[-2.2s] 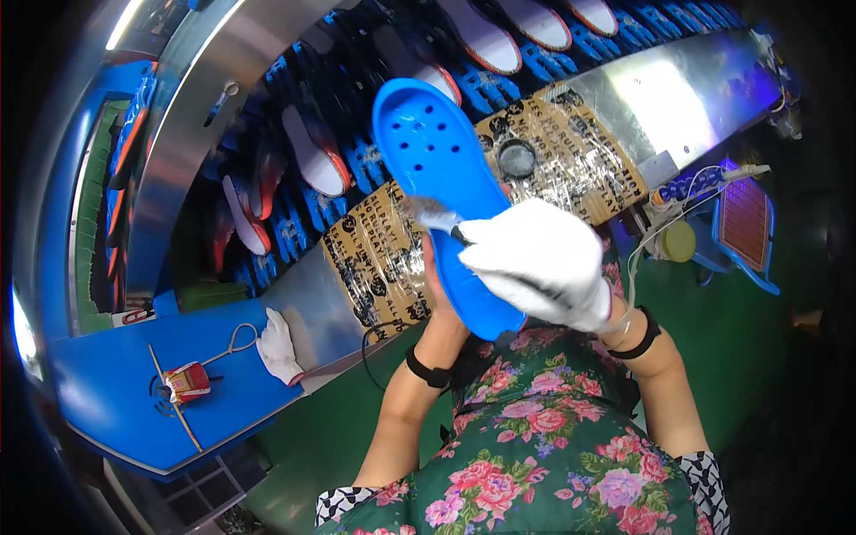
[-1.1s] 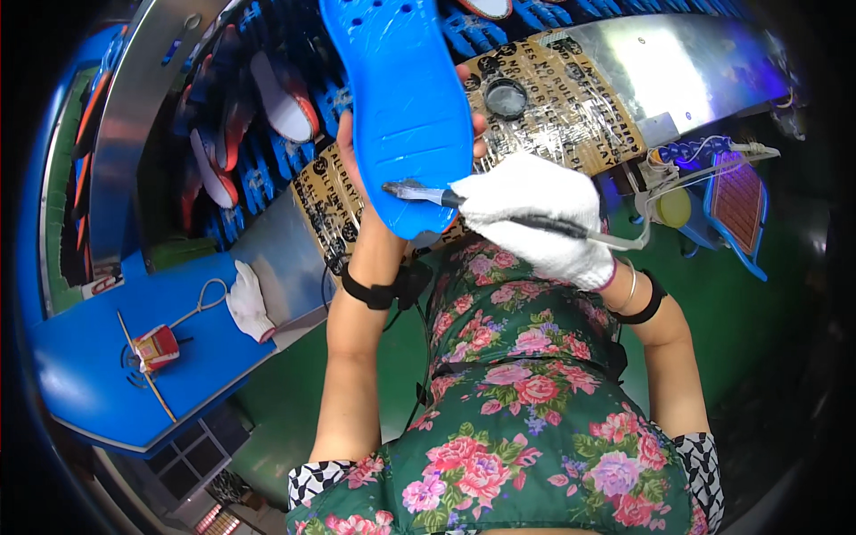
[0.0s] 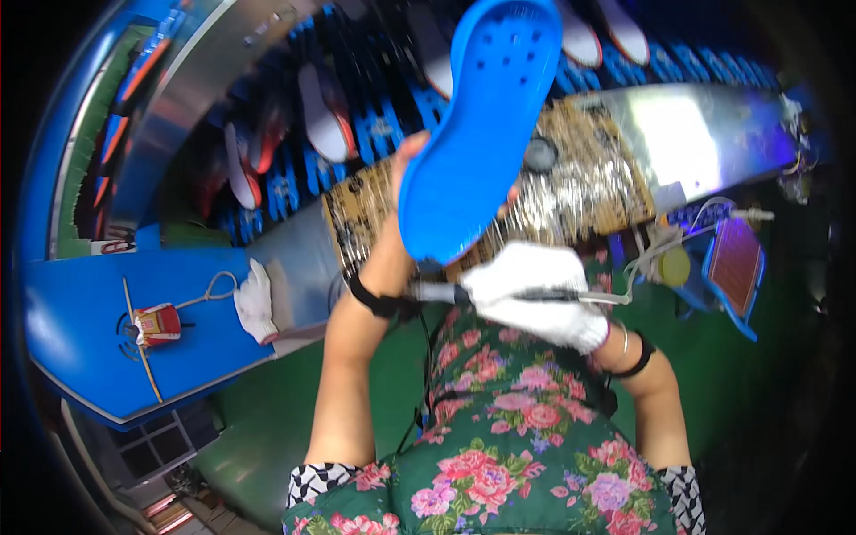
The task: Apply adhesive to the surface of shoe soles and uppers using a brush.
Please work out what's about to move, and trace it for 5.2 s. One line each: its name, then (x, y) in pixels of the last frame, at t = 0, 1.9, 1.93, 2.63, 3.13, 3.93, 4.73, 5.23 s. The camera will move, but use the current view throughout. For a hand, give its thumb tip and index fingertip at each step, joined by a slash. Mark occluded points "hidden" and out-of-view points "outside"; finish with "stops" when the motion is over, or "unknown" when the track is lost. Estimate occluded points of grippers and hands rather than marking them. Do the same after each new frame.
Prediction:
adhesive brush with feed tube: (461, 294) (615, 180) (615, 182) (617, 167) (538, 158) (528, 179) (504, 258) (517, 250)
blue shoe sole with orange trim: (479, 134) (180, 12) (180, 12) (180, 12) (180, 12) (180, 12) hidden hidden
blue shoe sole with orange trim: hidden hidden hidden (478, 172) (511, 217) (485, 208) (458, 185) (445, 169)
right hand: (495, 294)/(490, 281) (625, 189)/(622, 174) (627, 190)/(625, 175) (639, 187)/(638, 156) (556, 188)/(560, 164) (546, 222)/(546, 204) (523, 280)/(520, 267) (532, 272)/(533, 261)

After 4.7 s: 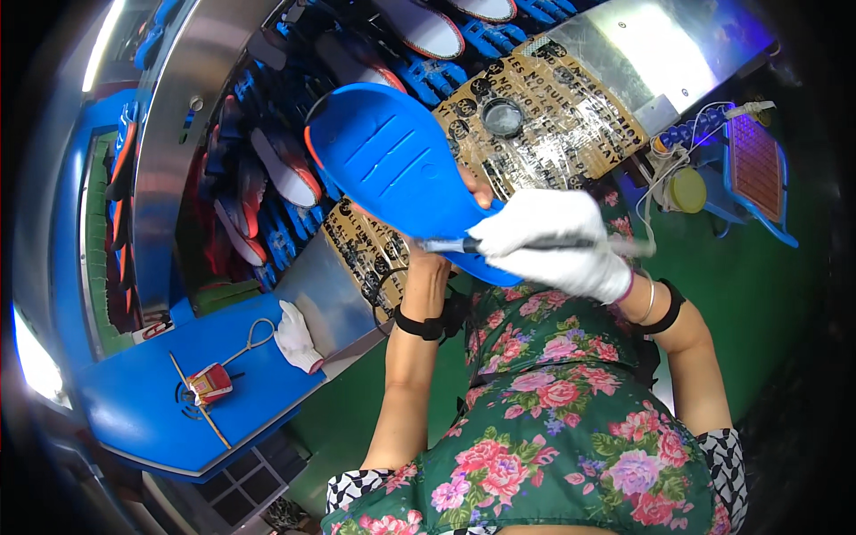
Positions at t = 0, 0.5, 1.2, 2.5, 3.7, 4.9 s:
adhesive brush with feed tube: (469, 245) (481, 232) (483, 268) (477, 157) (453, 228) (460, 283)
blue shoe sole with orange trim: (412, 185) (388, 176) (433, 154) (462, 187) (427, 173) (444, 151)
left hand: (350, 213)/(461, 169) (371, 185)/(423, 164) (346, 143)/(460, 116) (404, 223)/(495, 179) (393, 207)/(455, 153) (363, 186)/(453, 148)
right hand: (498, 260)/(487, 250) (506, 249)/(499, 239) (504, 293)/(485, 285) (503, 175)/(493, 146) (484, 238)/(475, 224) (489, 299)/(477, 294)

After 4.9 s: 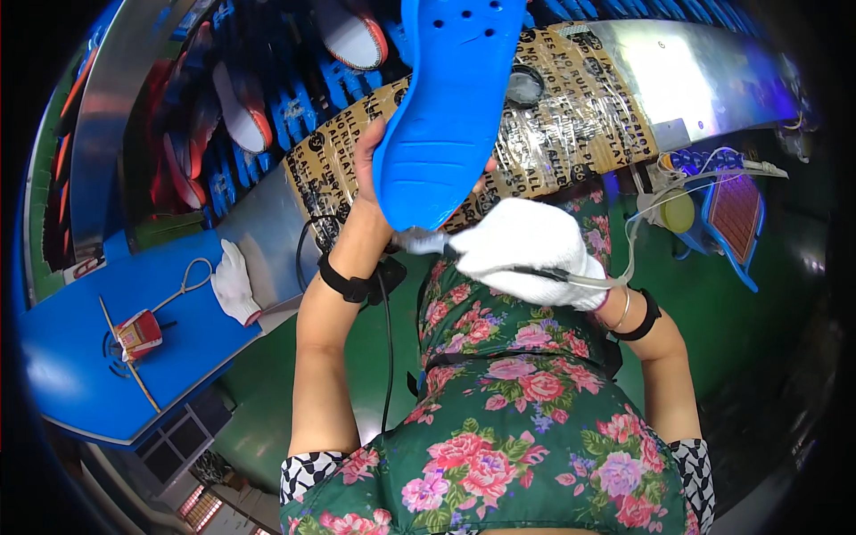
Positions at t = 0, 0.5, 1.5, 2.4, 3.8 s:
adhesive brush with feed tube: (452, 247) (448, 205) (573, 89) (608, 107) (517, 83)
left hand: (356, 113)/(467, 97) (370, 101)/(466, 89) unknown
right hand: (480, 271)/(472, 264) (477, 240)/(473, 224) (597, 103)/(594, 79) (625, 118)/(620, 102) (544, 112)/(542, 80)

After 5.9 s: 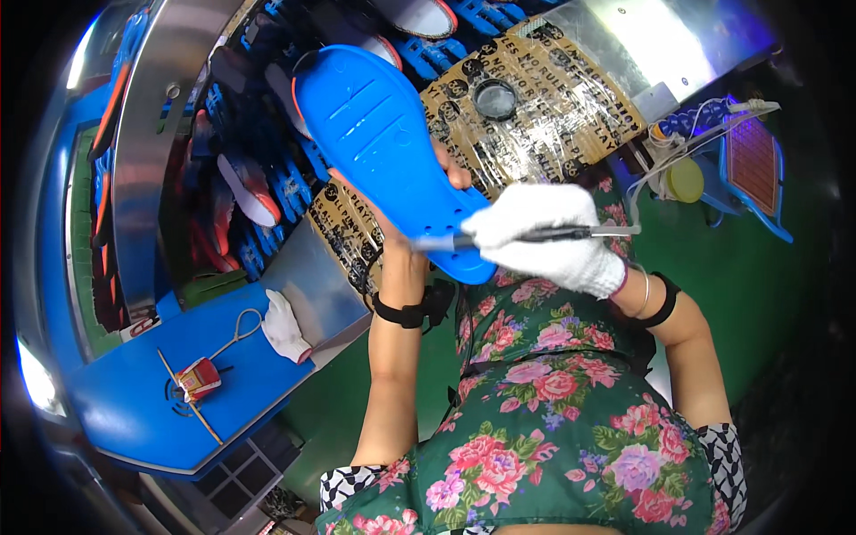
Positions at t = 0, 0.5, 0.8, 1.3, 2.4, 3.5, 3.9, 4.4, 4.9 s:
adhesive brush with feed tube: (463, 242) (466, 268) (463, 265) (483, 187) (421, 170) (438, 261) (445, 218) (452, 274) (454, 168)
blue shoe sole with orange trim: (391, 163) (410, 150) (454, 146) (380, 142) (453, 190) (387, 147) (402, 133) (427, 129) (429, 115)
left hand: (328, 182)/(420, 134) (326, 142)/(434, 108) (365, 116)/(465, 115) (336, 161)/(388, 124) (409, 222)/(466, 183) (351, 186)/(441, 125) (336, 179)/(435, 116) (337, 163)/(451, 114) (352, 153)/(438, 116)
right hand: (491, 268)/(482, 255) (495, 280)/(477, 281) (496, 284)/(480, 283) (510, 190)/(496, 171) (466, 210)/(438, 192) (476, 261)/(459, 250) (477, 253)/(463, 243) (488, 293)/(468, 291) (483, 181)/(472, 164)

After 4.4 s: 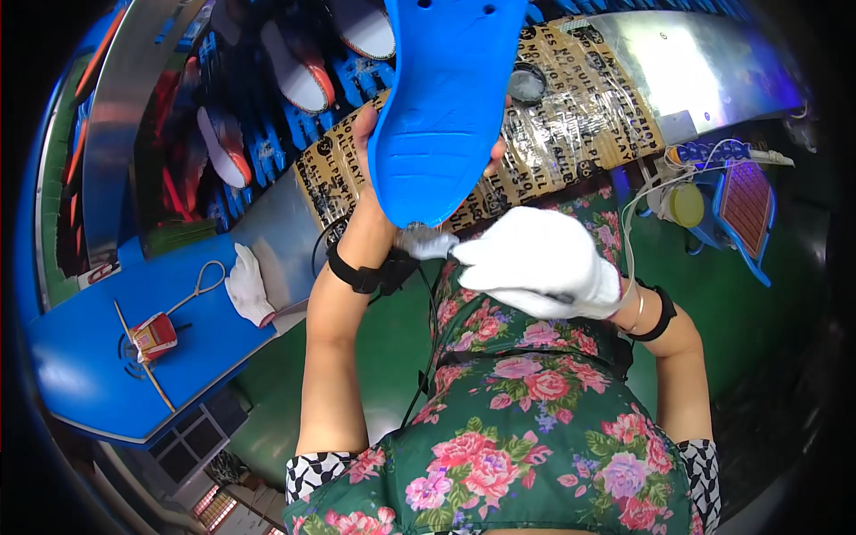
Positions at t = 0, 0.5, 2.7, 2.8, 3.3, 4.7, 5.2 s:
adhesive brush with feed tube: (456, 250) (483, 135) (589, 95) (583, 86) (555, 94) (485, 175) (487, 172)
blue shoe sole with orange trim: hidden hidden hidden hidden (460, 115) (447, 129) (415, 120)
left hand: (347, 106)/(482, 81) (361, 101)/(462, 82) unknown
right hand: (490, 276)/(473, 271) (511, 155)/(505, 134) (601, 103)/(594, 87) (599, 97)/(593, 80) (581, 119)/(569, 85) (515, 221)/(498, 201) (513, 218)/(507, 208)

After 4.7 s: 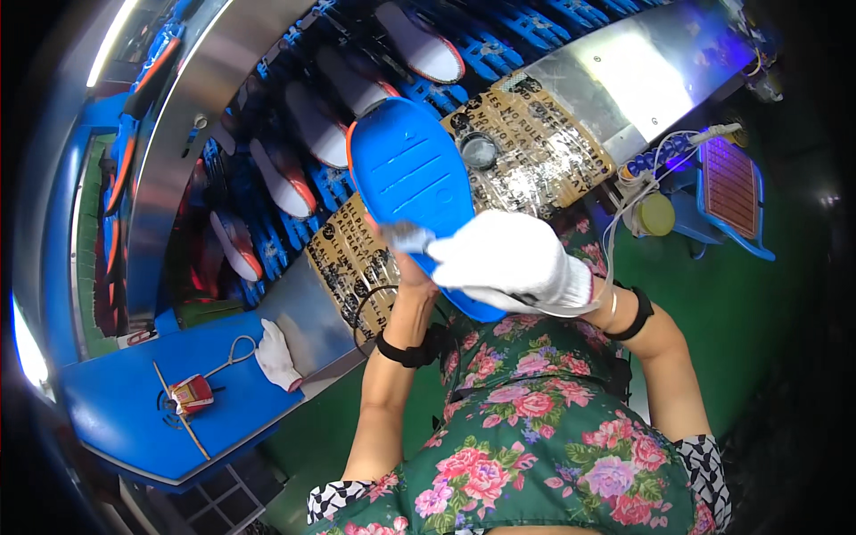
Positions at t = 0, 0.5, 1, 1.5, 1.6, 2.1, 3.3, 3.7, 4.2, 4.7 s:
adhesive brush with feed tube: (436, 246) (443, 242) (443, 285) (449, 284) (444, 306) (451, 279) (410, 170) (426, 193) (421, 256) (433, 261)
blue shoe sole with orange trim: (425, 207) (394, 207) (375, 198) (388, 190) (392, 195) (417, 186) (442, 239) (435, 236) (402, 211) (393, 202)
left hand: (362, 227)/(420, 182) (345, 227)/(434, 189) (324, 221)/(408, 189) (320, 194)/(411, 160) (327, 187)/(423, 164) (347, 168)/(420, 146) (399, 269)/(470, 231) (394, 263)/(446, 226) (373, 242)/(428, 187) (355, 229)/(427, 174)
right hand: (469, 276)/(446, 264) (471, 273)/(461, 267) (471, 295)/(463, 285) (464, 309)/(449, 301) (467, 323)/(455, 316) (468, 276)/(460, 267) (439, 215)/(420, 197) (451, 236)/(434, 220) (451, 271)/(441, 259) (458, 294)/(441, 283)

